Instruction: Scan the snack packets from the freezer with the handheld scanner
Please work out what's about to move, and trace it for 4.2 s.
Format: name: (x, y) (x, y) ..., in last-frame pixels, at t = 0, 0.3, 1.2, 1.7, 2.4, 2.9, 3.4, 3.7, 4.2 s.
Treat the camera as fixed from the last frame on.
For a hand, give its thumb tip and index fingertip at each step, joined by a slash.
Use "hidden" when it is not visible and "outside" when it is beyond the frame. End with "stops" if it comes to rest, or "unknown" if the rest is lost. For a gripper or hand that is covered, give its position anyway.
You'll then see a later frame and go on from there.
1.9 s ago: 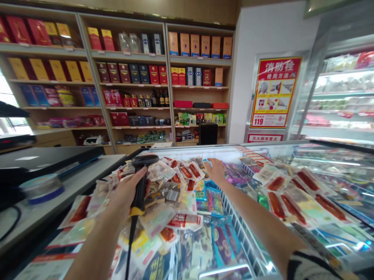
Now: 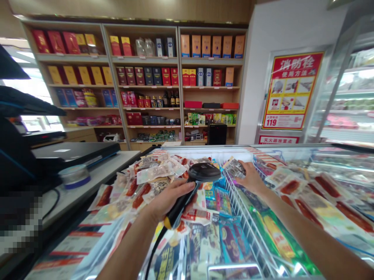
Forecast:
black and yellow handheld barcode scanner: (192, 187) (171, 176) (173, 178) (175, 178) (181, 181) (180, 180) (180, 179) (181, 181) (182, 182)
small clear packet of brown snack: (234, 169) (223, 167) (204, 166) (204, 166) (204, 166) (204, 166) (204, 166) (204, 166) hidden
red sausage snack packet: (288, 203) (288, 203) (288, 203) (277, 213) (247, 168) (235, 177) (235, 177) (236, 178) (237, 174)
clear packet of dark snack with tan edges: (321, 249) (321, 249) (321, 249) (301, 260) (251, 204) stops
left hand: (193, 183)/(194, 195) (176, 168)/(178, 177) (181, 171)/(178, 179) (182, 171)/(181, 180) (187, 174)/(186, 184) (186, 174)/(185, 183) (186, 173)/(185, 183) (187, 175)/(187, 184) (189, 175)/(188, 185)
right hand: (237, 177)/(238, 162) (225, 175)/(228, 162) (275, 177)/(281, 178) (285, 230)/(277, 206) (244, 169)/(249, 162) unknown

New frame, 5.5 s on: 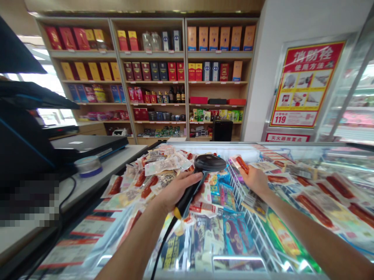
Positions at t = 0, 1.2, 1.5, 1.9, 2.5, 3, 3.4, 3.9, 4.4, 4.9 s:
black and yellow handheld barcode scanner: (197, 180) (165, 167) (179, 170) (195, 178) (197, 180) (199, 182) (195, 177) (170, 165) (178, 168) (195, 178)
red sausage snack packet: (242, 165) (206, 158) (209, 158) (209, 158) hidden hidden hidden hidden hidden hidden
clear packet of dark snack with tan edges: (253, 201) (253, 201) (253, 201) (242, 176) (240, 167) (240, 168) (239, 168) (202, 154) (192, 160) hidden
small pale snack packet: (265, 166) (265, 166) (265, 166) (265, 166) (265, 166) (265, 166) (265, 166) (265, 166) (259, 165) (239, 167)
left hand: (201, 175)/(202, 186) (173, 159)/(171, 167) (186, 163)/(184, 172) (202, 176)/(201, 182) (203, 174)/(203, 184) (202, 177)/(203, 189) (197, 170)/(199, 181) (176, 158)/(175, 168) (183, 160)/(183, 168) (199, 170)/(199, 181)
right hand: (241, 168)/(246, 172) (207, 156)/(213, 158) (251, 185)/(256, 182) (239, 180)/(239, 172) (241, 173)/(243, 163) (240, 175)/(242, 163) (238, 174)/(241, 163) (199, 157)/(204, 153) (254, 165)/(254, 162) (244, 167)/(245, 159)

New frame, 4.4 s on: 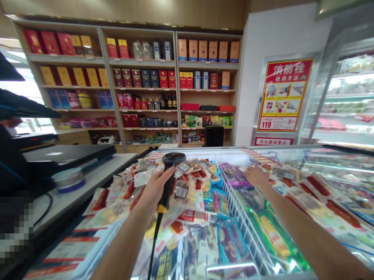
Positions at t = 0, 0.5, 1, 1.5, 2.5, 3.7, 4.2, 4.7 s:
black and yellow handheld barcode scanner: (169, 177) (187, 187) (186, 185) (186, 187) (190, 189) (166, 178) (186, 185) (188, 187)
small pale snack packet: (248, 170) (230, 172) (228, 169) (223, 175) (228, 171) (189, 165) hidden hidden
small red meat snack packet: (271, 182) (271, 182) (271, 182) (271, 182) (271, 182) (271, 182) (267, 184) (242, 184)
left hand: (175, 169)/(175, 177) (191, 179)/(191, 190) (189, 178)/(191, 189) (189, 179)/(191, 191) (191, 182)/(195, 196) (171, 168)/(173, 176) (192, 178)/(193, 190) (193, 180)/(193, 191)
right hand: (244, 170)/(245, 167) (236, 172)/(236, 164) (229, 173)/(237, 164) (222, 182)/(227, 173) (232, 180)/(234, 173) (196, 166)/(199, 162) (256, 179)/(257, 178) (239, 185)/(242, 182)

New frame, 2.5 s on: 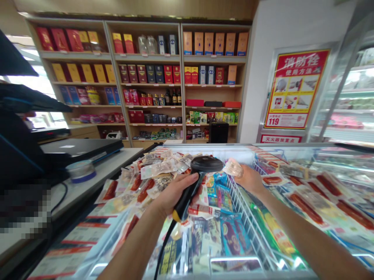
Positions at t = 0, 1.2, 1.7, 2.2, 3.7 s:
black and yellow handheld barcode scanner: (195, 183) (172, 171) (191, 179) (193, 181) (196, 183)
small pale snack packet: (233, 167) (193, 160) hidden hidden hidden
small red meat snack packet: (272, 180) (272, 180) (273, 181) (247, 180) (235, 168)
left hand: (196, 176)/(200, 190) (176, 162)/(178, 170) (197, 172)/(198, 184) (198, 174)/(198, 186) (201, 178)/(201, 187)
right hand: (237, 176)/(238, 170) (200, 161)/(203, 158) (262, 176)/(262, 176) (244, 182)/(247, 179) (234, 172)/(234, 163)

